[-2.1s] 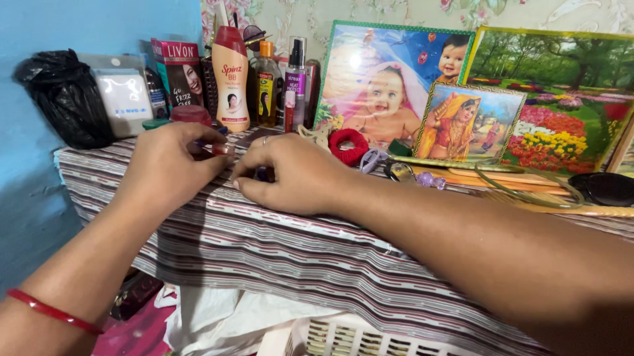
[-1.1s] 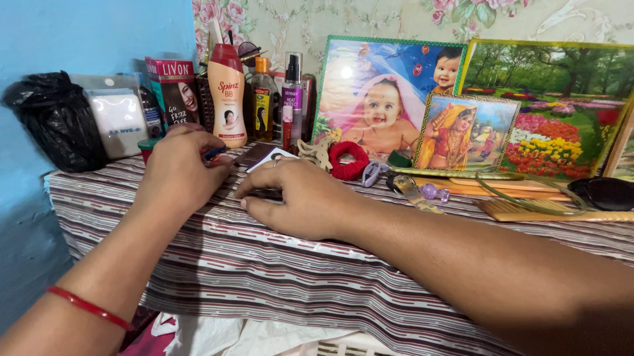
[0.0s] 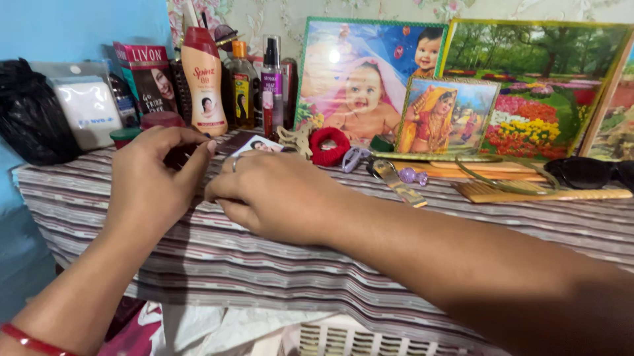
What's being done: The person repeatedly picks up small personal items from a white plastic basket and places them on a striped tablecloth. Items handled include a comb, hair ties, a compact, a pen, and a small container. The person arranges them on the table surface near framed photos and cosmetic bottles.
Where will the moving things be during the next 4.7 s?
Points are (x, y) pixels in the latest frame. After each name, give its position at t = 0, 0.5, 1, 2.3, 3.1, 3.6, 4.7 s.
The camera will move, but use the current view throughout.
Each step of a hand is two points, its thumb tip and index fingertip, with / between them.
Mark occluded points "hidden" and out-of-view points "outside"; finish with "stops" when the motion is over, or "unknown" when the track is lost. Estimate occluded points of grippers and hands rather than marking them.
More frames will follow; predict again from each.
black hair tie: hidden hidden outside hidden outside (405, 265) (327, 195)
left hand: (209, 148)/(200, 141) (223, 204)/(224, 196) (279, 290)/(286, 246) outside/(308, 349) outside/(299, 321) (340, 281)/(318, 231) (333, 233)/(294, 183)
right hand: (224, 210)/(212, 198) (272, 236)/(240, 213) (334, 311)/(298, 280) outside outside/(342, 337) (378, 231)/(383, 214) (334, 209)/(316, 179)

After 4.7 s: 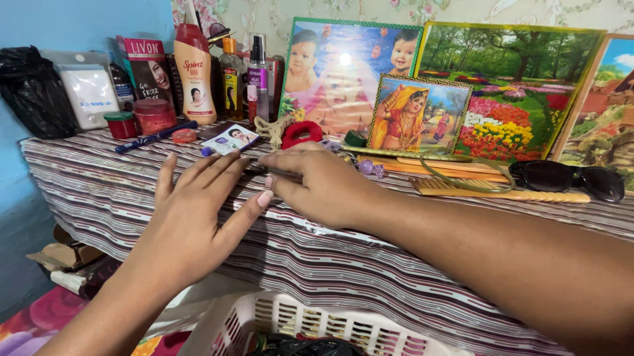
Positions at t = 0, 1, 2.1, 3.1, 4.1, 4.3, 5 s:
left hand: (262, 201)/(240, 161) (265, 229)/(245, 181) (262, 316)/(263, 260) outside/(252, 349) outside/(254, 354) outside outside/(251, 336)
right hand: (271, 185)/(262, 160) (282, 189)/(267, 173) (300, 291)/(278, 268) outside outside outside (266, 351)/(257, 350)

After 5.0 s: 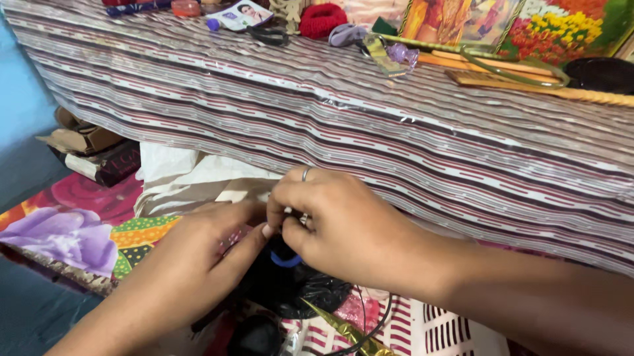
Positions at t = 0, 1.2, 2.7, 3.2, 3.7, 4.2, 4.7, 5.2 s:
blue hair tie: (285, 253) (288, 41) (284, 34) (287, 39) (280, 27) stops
left hand: (261, 239)/(266, 222) (254, 57)/(263, 19) (267, 38)/(272, 28) (274, 44)/(283, 30) (266, 40)/(270, 20) (274, 84)/(281, 54) (294, 125)/(295, 61) (296, 181)/(302, 121)
right hand: (284, 227)/(275, 225) (316, 49)/(300, 25) (321, 65)/(295, 1) (319, 67)/(298, 2) (311, 65)/(297, 46) (315, 91)/(300, 72) (330, 137)/(308, 87) (322, 195)/(310, 146)

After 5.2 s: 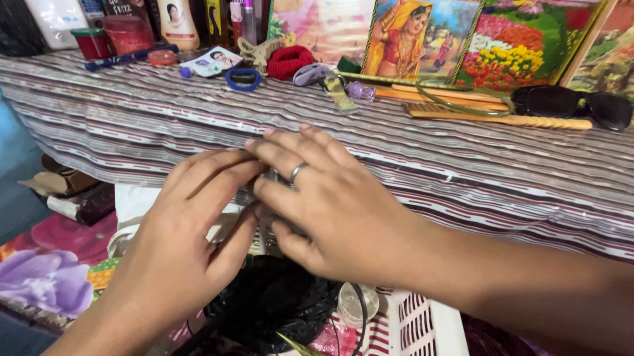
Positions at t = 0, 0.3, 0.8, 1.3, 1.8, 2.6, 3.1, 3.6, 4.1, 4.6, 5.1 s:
round black compact: hidden hidden outside outside outside (228, 302) (205, 194) (157, 85) (146, 74) (139, 67) (131, 55)
left hand: (251, 219)/(253, 165) (235, 263)/(238, 221) (200, 322)/(206, 290) outside/(205, 327) outside/(201, 343) (217, 302)/(218, 256) (213, 221)/(198, 146) (173, 113)/(152, 50) (155, 87)/(127, 57) (147, 74)/(112, 53) (141, 60)/(108, 32)
right hand: (277, 230)/(264, 186) (264, 276)/(245, 234) (236, 334)/(210, 299) outside/(221, 329) outside/(226, 344) (252, 332)/(225, 267) (230, 238)/(210, 151) (194, 117)/(177, 47) (186, 128)/(180, 90) (177, 136)/(175, 91) (175, 136)/(173, 91)

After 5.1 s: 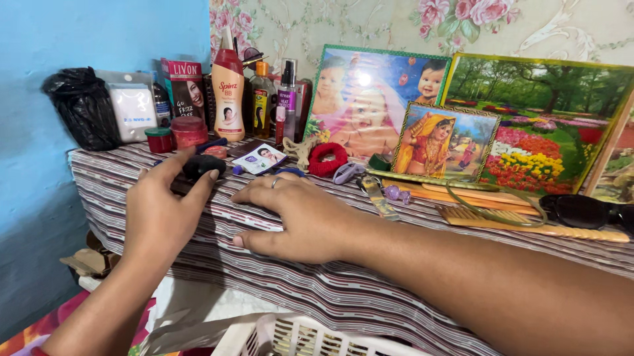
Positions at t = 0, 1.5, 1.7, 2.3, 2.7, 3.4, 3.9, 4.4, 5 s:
left hand: (212, 172)/(189, 149) (242, 252)/(235, 216) (257, 272)/(248, 229) (294, 320)/(288, 274) (305, 349)/(303, 300) outside outside outside outside
right hand: (239, 246)/(237, 200) (260, 279)/(249, 221) (273, 298)/(261, 238) (305, 341)/(296, 288) outside/(312, 326) outside outside outside outside

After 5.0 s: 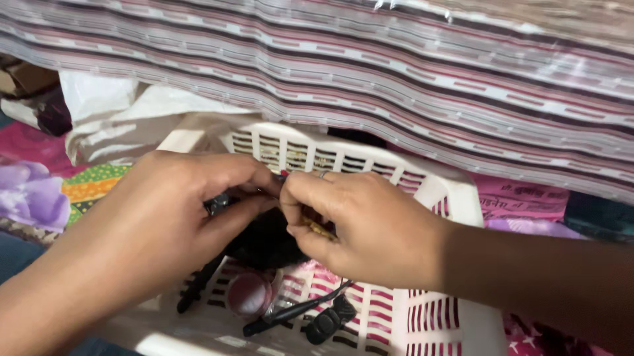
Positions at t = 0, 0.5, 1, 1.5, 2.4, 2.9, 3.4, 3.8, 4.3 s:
gold foil henna cone: (317, 226) (275, 136) outside outside outside outside outside outside outside
left hand: (266, 210)/(276, 182) (207, 119)/(215, 94) (161, 16)/(183, 2) outside outside outside outside outside outside
right hand: (296, 239)/(301, 221) (277, 174)/(279, 134) (270, 32)/outside outside outside outside outside outside outside

